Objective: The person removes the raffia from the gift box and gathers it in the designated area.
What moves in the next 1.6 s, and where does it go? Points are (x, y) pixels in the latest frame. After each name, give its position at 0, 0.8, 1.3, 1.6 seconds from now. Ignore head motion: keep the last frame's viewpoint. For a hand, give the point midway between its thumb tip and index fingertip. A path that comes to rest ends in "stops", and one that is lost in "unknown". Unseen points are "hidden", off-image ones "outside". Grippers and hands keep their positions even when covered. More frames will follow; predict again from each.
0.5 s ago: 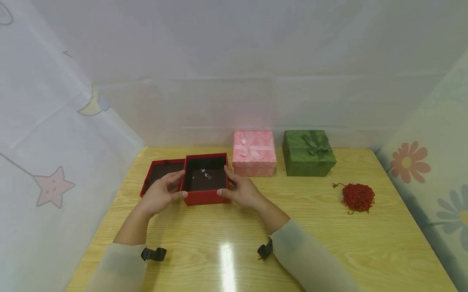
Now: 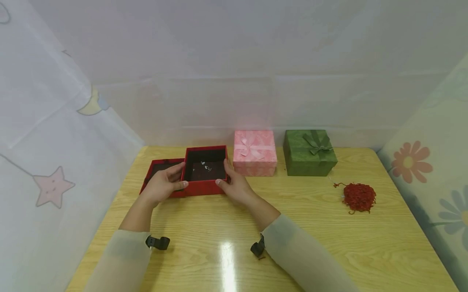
red gift box base: (206, 170) (207, 160) (206, 155) (206, 154)
left hand: (181, 173) (181, 161) (183, 156) (183, 155)
right hand: (215, 170) (215, 158) (214, 153) (215, 153)

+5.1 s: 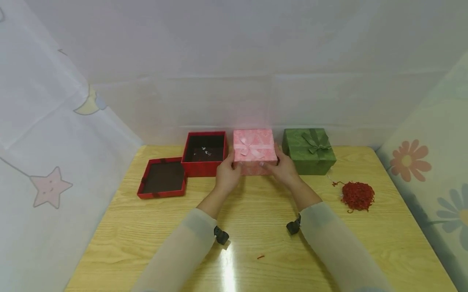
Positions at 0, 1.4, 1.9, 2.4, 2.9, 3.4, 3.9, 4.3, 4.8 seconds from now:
pink gift box base: (254, 170) (252, 197) (252, 210) (251, 220) (249, 227) (250, 221) stops
pink gift box lid with bow: (254, 147) (255, 166) (255, 175) (254, 183) (253, 189) (252, 189) (253, 186) (252, 181) (249, 177)
left hand: (232, 155) (231, 176) (230, 187) (228, 196) (226, 204) (225, 204) (224, 200) (221, 195) (218, 192)
right hand: (263, 152) (264, 172) (264, 182) (265, 192) (264, 199) (265, 200) (266, 196) (266, 191) (264, 189)

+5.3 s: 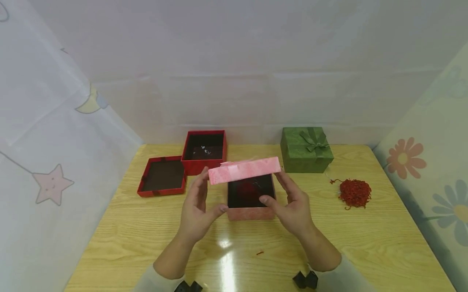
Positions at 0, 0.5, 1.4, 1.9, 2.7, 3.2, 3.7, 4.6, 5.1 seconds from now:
pink gift box lid with bow: (244, 170) (229, 174) (206, 182) (190, 188) (165, 203) (156, 213) (150, 222) (144, 225) (139, 223)
left hand: (212, 188) (198, 186) (175, 197) (158, 204) (134, 219) (126, 228) (120, 236) (115, 242) (110, 237)
right hand: (263, 184) (252, 189) (227, 198) (211, 203) (187, 213) (178, 221) (171, 229) (162, 231) (158, 230)

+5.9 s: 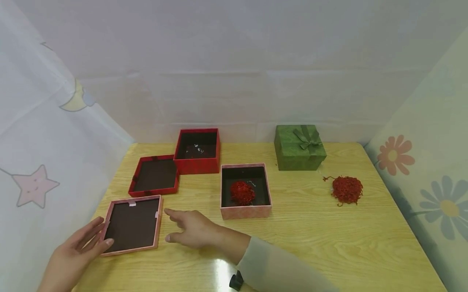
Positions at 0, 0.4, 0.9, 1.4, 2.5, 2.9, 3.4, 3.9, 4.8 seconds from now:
bunch of red raffia: (242, 192) (242, 192) (242, 192) (242, 192) (242, 192) (235, 189) (235, 191) (235, 187) (259, 174)
left hand: (101, 229) (123, 215) (151, 208) (181, 200) (221, 193) stops
right hand: (158, 223) (165, 219) (180, 210) (205, 196) (226, 184) (225, 189) (227, 192) (226, 184) (253, 168)

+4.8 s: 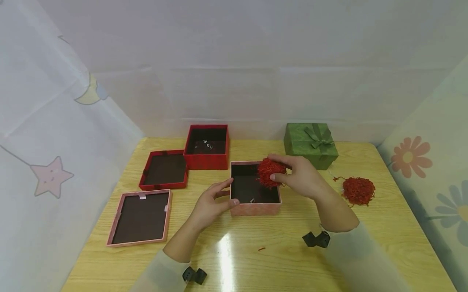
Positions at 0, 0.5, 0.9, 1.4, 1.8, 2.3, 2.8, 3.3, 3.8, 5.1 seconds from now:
bunch of red raffia: (271, 173) (296, 169) (314, 177) (331, 190) (344, 201) (364, 214) (372, 220) stops
right hand: (263, 166) (289, 163) (306, 170) (323, 183) (335, 194) (359, 206) (366, 211) (369, 204) (340, 193) (272, 194)

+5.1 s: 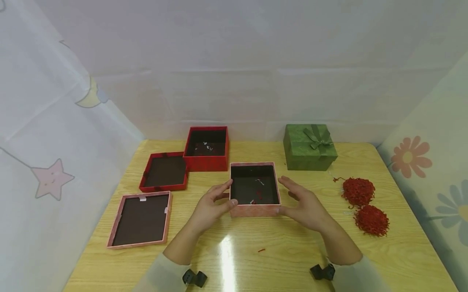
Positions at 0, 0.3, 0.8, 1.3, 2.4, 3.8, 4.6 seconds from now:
pink gift box base: (254, 189) (255, 189) (258, 182) (259, 173) (258, 153) (256, 146) (256, 146)
left hand: (229, 191) (229, 190) (232, 182) (234, 173) (233, 152) (236, 141) (261, 141)
right hand: (271, 194) (268, 193) (271, 185) (270, 175) (267, 152) (271, 151) (296, 146)

